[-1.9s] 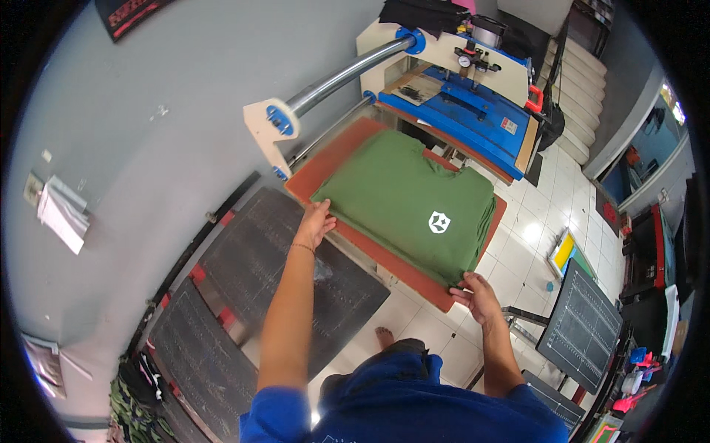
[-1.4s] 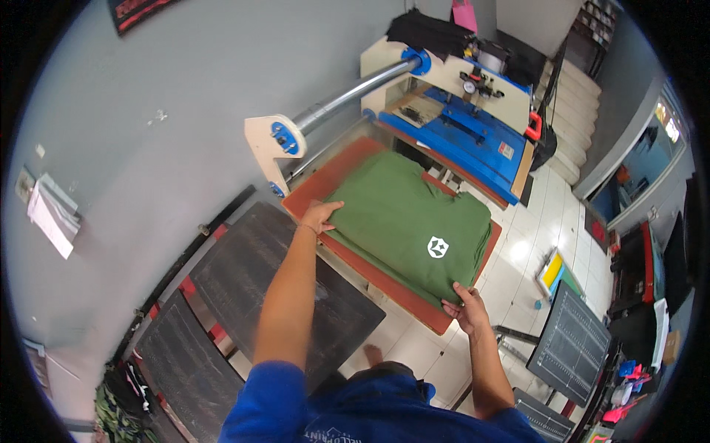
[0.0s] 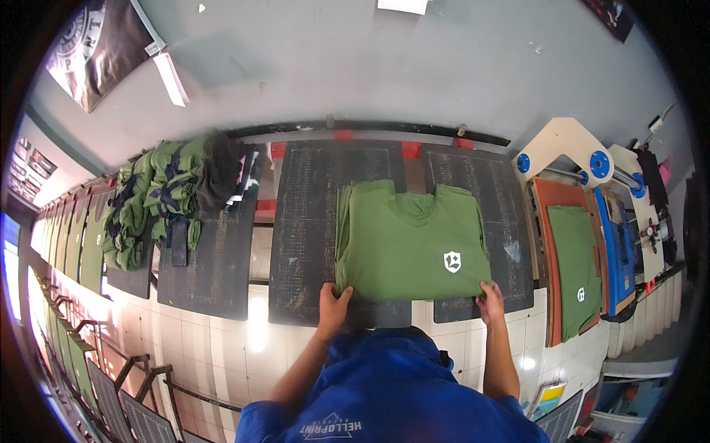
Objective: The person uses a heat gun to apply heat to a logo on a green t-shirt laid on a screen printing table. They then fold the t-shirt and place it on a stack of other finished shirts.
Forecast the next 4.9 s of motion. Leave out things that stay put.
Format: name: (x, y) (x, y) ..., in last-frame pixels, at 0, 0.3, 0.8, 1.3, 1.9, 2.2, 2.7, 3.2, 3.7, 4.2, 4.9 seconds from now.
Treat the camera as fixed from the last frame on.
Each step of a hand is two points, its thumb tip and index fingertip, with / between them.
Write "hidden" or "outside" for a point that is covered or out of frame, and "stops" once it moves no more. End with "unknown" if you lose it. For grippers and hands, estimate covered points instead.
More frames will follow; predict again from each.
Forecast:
stack of green shirt panels with white logo: (413, 244) (418, 243) (414, 245) (441, 237) (431, 261) (431, 275) (440, 331) outside (414, 248) stops
left hand: (347, 287)/(338, 286) (357, 253)/(346, 243) (357, 215)/(349, 225) (409, 285)/(419, 262) (393, 320)/(400, 297) (377, 347)/(382, 325) (362, 371)/(358, 360) (326, 323)/(309, 275) (345, 223)/(325, 223) (368, 287)/(351, 271) (243, 353)/(238, 347)
right hand: (485, 282)/(485, 279) (495, 292)/(495, 289) (494, 289)/(495, 281) (476, 267)/(492, 238) (455, 231)/(450, 213) (490, 260)/(484, 225) (517, 337)/(518, 320) (627, 265)/(633, 235) (490, 216)/(497, 209) (482, 266)/(491, 260) (258, 293)/(258, 282)

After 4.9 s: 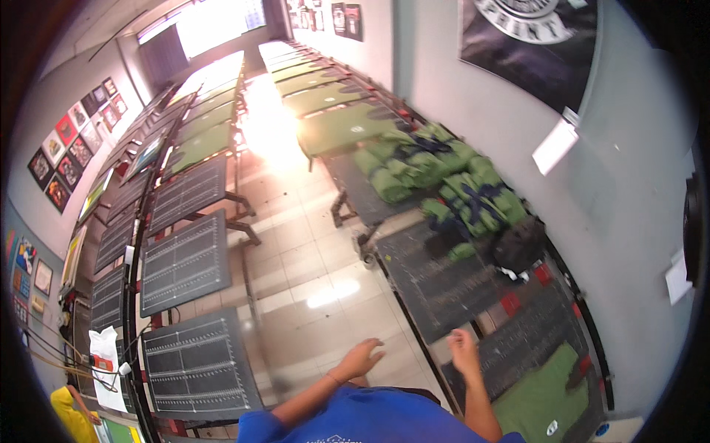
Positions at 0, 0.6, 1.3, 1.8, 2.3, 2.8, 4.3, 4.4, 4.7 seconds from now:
green shirt panel with white logo: (346, 128) (346, 128) (338, 139) (331, 114) (334, 59) (334, 72) (313, 102) stops
left hand: (384, 353)/(381, 344) (289, 270)/(289, 274) (280, 133)/(284, 136) (294, 137)/(294, 145) (312, 55)/(320, 56) (323, 43)/(325, 45) (283, 111)/(285, 114) stops
right hand: (452, 340)/(456, 333) (315, 217)/(318, 218) (330, 172)/(327, 181) (331, 138)/(335, 141) (332, 41)/(335, 40) (353, 49)/(356, 53) (301, 139)/(306, 146) (302, 138)/(308, 145) (295, 138)/(295, 146)

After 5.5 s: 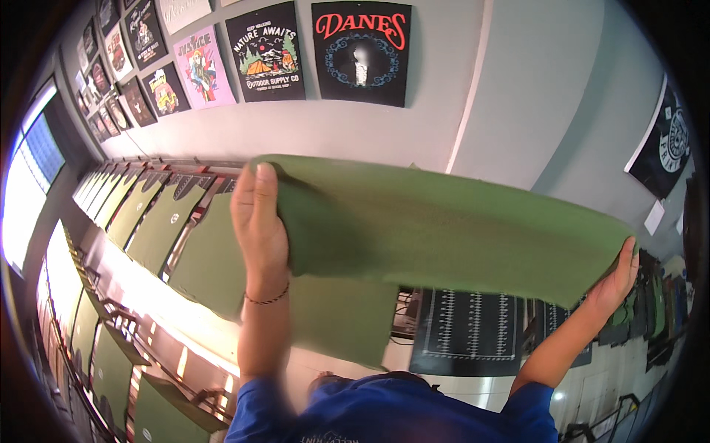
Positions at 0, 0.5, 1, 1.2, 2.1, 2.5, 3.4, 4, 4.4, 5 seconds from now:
green shirt panel with white logo: (438, 227) (326, 214) (327, 284) (335, 290) (339, 293) (325, 248) (180, 210) (201, 244) (229, 263) (234, 260)
left hand: (263, 165)/(289, 160) (248, 138)/(255, 149) (252, 294)/(248, 306) (262, 322)/(261, 330) (267, 339)/(268, 341) (251, 242)/(257, 241) (150, 152)/(157, 153) (163, 254)/(163, 261) (179, 294)/(181, 299) (180, 294)/(186, 297)
right hand: (630, 244)/(621, 231) (471, 172)/(464, 173) (416, 326)/(415, 321) (402, 355)/(399, 352) (385, 364)/(386, 365) (435, 256)/(425, 258) (259, 153)/(269, 155) (249, 287)/(256, 287) (261, 330)/(264, 329) (260, 328)/(268, 330)

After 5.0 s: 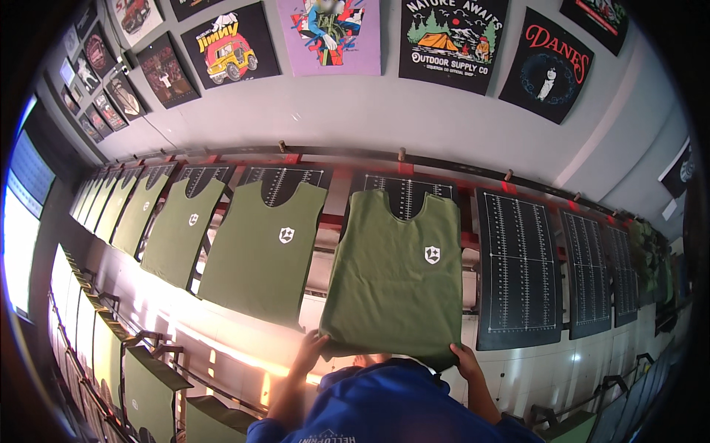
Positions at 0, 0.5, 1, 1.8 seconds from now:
green shirt panel with white logo: (397, 277) (408, 209) (184, 179) (200, 225)
left hand: (326, 337)/(328, 337) (298, 187)/(310, 188) (104, 159)/(111, 153) (154, 217)/(159, 220)
right hand: (453, 344)/(448, 342) (538, 206)/(524, 202) (501, 132)/(488, 120) (307, 228)/(316, 224)

